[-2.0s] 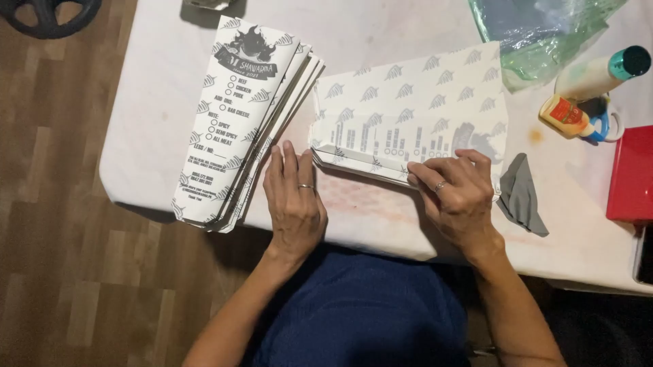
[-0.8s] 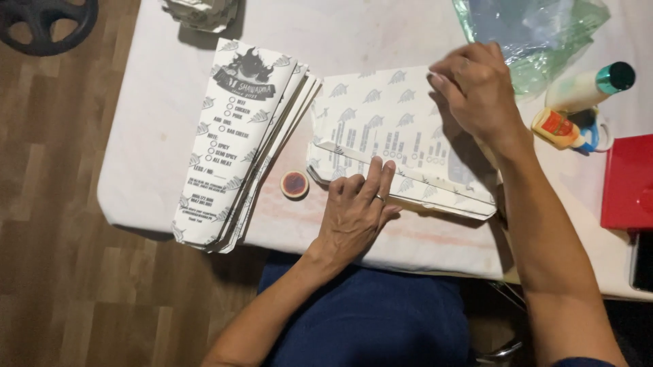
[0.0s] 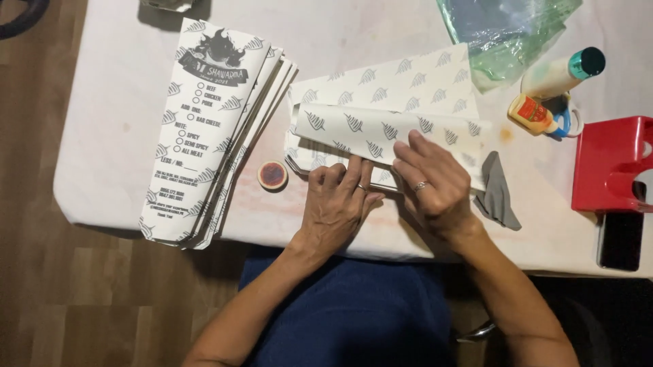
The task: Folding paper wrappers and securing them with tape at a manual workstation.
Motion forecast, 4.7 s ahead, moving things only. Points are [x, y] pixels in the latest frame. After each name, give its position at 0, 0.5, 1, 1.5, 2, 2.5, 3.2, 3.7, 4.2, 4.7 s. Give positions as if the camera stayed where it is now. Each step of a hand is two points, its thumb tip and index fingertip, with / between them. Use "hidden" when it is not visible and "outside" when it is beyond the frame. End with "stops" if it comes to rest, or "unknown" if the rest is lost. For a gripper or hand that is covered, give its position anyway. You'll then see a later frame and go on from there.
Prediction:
printed paper shawarma wrapper: [388, 138] [387, 139] [392, 143] [392, 143] [393, 146] [393, 147] [392, 147] [397, 145] [396, 148] [420, 148]
small round jar with dark red top: [272, 175] [272, 175] [272, 175] [272, 175] [272, 175] [272, 175] [272, 175] [272, 175] [288, 149] [307, 117]
left hand: [386, 192]/[372, 158] [351, 151]/[352, 147] [341, 149]/[345, 147] [340, 148]/[348, 146] [336, 147]/[348, 148] [348, 146]/[348, 159] [364, 157]/[371, 147] [394, 211]/[398, 153] [374, 182]/[391, 162] [389, 207]/[387, 175]
right hand: [392, 164]/[393, 166] [392, 161]/[395, 162] [428, 173]/[427, 172] [445, 176]/[445, 173] [455, 187]/[457, 178] [455, 184]/[458, 180] [457, 188]/[449, 180] [423, 180]/[427, 170] [273, 170]/[279, 149] [310, 126]/[299, 109]

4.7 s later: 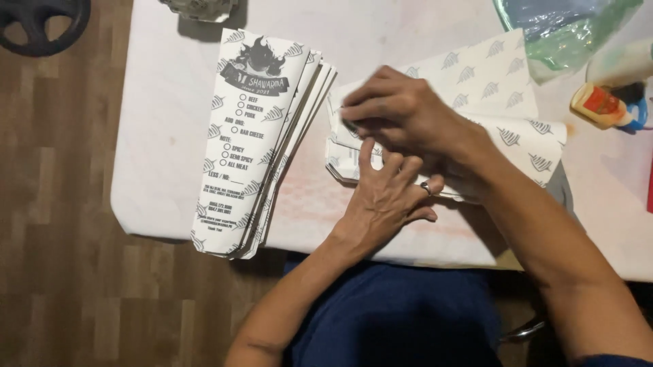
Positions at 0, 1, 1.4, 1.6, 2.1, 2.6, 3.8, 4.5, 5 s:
printed paper shawarma wrapper: [474, 151] [468, 154] [443, 146] [442, 146] [468, 166] [450, 144] [274, 96] [257, 126] [251, 144]
printed paper shawarma wrapper: [464, 80] [464, 80] [464, 80] [464, 80] [464, 80] [464, 80] [464, 80] [464, 80] [444, 126]
small round jar with dark red top: [351, 122] hidden hidden hidden hidden hidden [600, 169] stops
left hand: [437, 213]/[434, 179] [439, 215]/[438, 178] [436, 212]/[451, 159] [436, 213]/[451, 158] [435, 210]/[437, 168] [446, 186]/[448, 159] [216, 128]/[227, 107] [291, 169]/[231, 126] [404, 184]/[405, 173]
right hand: [354, 132]/[342, 115] [337, 120]/[332, 115] [535, 142]/[538, 122] [511, 141]/[514, 116] [385, 141]/[374, 128] [530, 173]/[534, 157] [588, 165]/[607, 150] [480, 201]/[488, 191] [478, 202]/[479, 189]

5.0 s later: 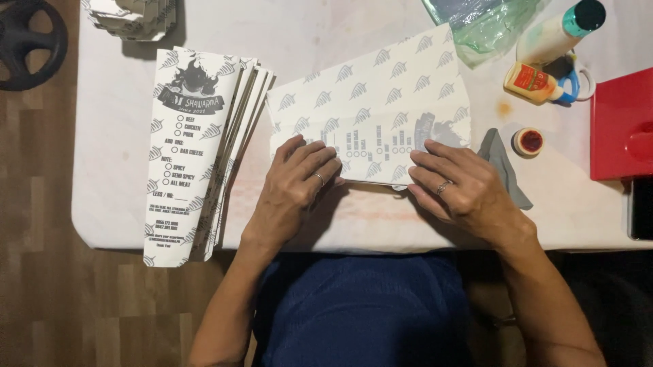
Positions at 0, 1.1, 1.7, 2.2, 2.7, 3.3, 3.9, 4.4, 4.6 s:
left hand: [342, 175]/[341, 165] [342, 175]/[341, 172] [341, 173]/[341, 173] [340, 173]/[339, 174] [344, 168]/[340, 168] [310, 165]/[307, 165] [295, 159]/[288, 163] [296, 152]/[285, 160] [298, 153]/[284, 162]
right hand: [410, 184]/[410, 172] [409, 180]/[411, 173] [397, 184]/[400, 173] [365, 175]/[370, 173] [365, 171]/[370, 171] [353, 171]/[360, 172] [354, 169]/[363, 172] [360, 161]/[363, 155] [360, 162]/[362, 156]

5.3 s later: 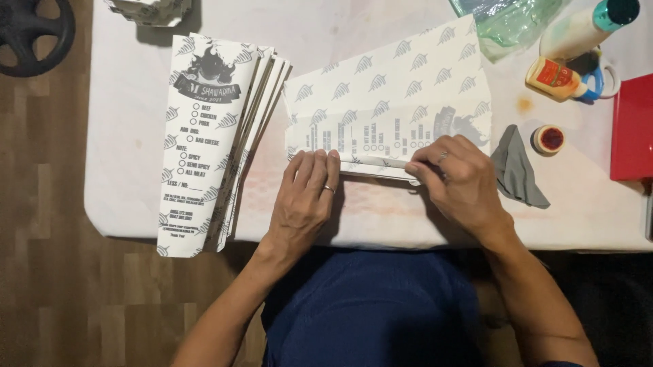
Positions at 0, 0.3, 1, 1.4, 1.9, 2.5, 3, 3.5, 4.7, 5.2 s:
small round jar with dark red top: [548, 140] [548, 140] [548, 140] [548, 140] [549, 135] [484, 170] [492, 172] hidden [290, 150] [283, 151]
left hand: [329, 172]/[338, 154] [374, 214]/[372, 162] [379, 226]/[391, 164] [380, 223]/[389, 162] [380, 219]/[392, 158] [376, 215]/[391, 159] [376, 216]/[390, 159] [377, 210]/[333, 157] [313, 161]/[311, 151] [296, 157]/[293, 153]
right hand: [408, 162]/[414, 162] [412, 162]/[419, 159] [432, 163]/[439, 162] [453, 157]/[460, 159] [530, 137]/[548, 132] [470, 186]/[479, 174] [478, 186]/[490, 177] [362, 175]/[369, 164] [382, 178]/[386, 171] [383, 180]/[385, 169]

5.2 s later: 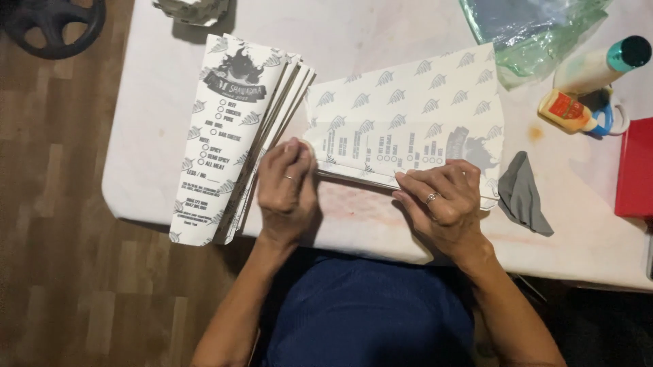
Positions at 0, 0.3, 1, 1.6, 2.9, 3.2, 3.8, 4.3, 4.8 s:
printed paper shawarma wrapper: [408, 122] [407, 119] [407, 111] [400, 120] [406, 136] [405, 138] [407, 139] [410, 149] [408, 146]
small round jar with dark red top: [304, 149] [299, 153] [287, 162] stops
left hand: [314, 158]/[311, 153] [303, 172]/[300, 167] [378, 199]/[383, 181] [404, 196]/[390, 156] [356, 143]/[360, 140] [355, 143]/[358, 141] [356, 144]/[362, 140] [367, 163]/[367, 162] [364, 158]/[370, 155]
right hand: [395, 188]/[398, 178] [396, 178]/[398, 174] [396, 164]/[396, 164] [421, 41]/[424, 40] [399, 159]/[407, 161] [427, 168]/[429, 170] [456, 159]/[455, 159] [464, 181]/[460, 180] [470, 175]/[470, 177]

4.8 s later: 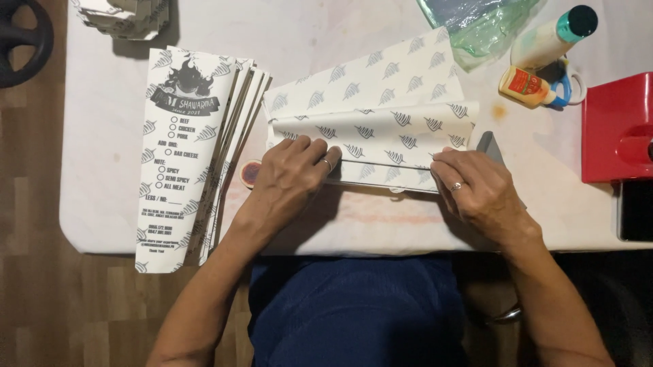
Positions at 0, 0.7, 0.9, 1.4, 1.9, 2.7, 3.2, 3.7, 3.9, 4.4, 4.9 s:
printed paper shawarma wrapper: [371, 142] [369, 143] [372, 144] [375, 137] [407, 136] [353, 139] [374, 153] [369, 141] [364, 140] [362, 143] [376, 144]
small round jar with dark red top: [252, 173] [252, 173] [252, 173] [252, 173] hidden hidden hidden hidden hidden hidden [511, 116]
left hand: [329, 159]/[335, 155] [333, 168]/[335, 152] [337, 169]/[343, 147] [383, 208]/[376, 147] [354, 182]/[348, 177] [376, 213]/[368, 150] [376, 211]/[370, 163] [378, 211]/[370, 148] [378, 209]/[372, 148] [379, 213]/[368, 150] [336, 170]/[370, 144]
right hand: [435, 163]/[435, 165] [431, 172]/[430, 172] [438, 177]/[434, 173] [374, 167]/[375, 152] [268, 148]/[263, 137] [358, 122]/[346, 117] [286, 125]/[283, 122] [423, 119]/[417, 103] [414, 124]/[408, 112] [350, 125]/[339, 112] [507, 120]/[514, 109]

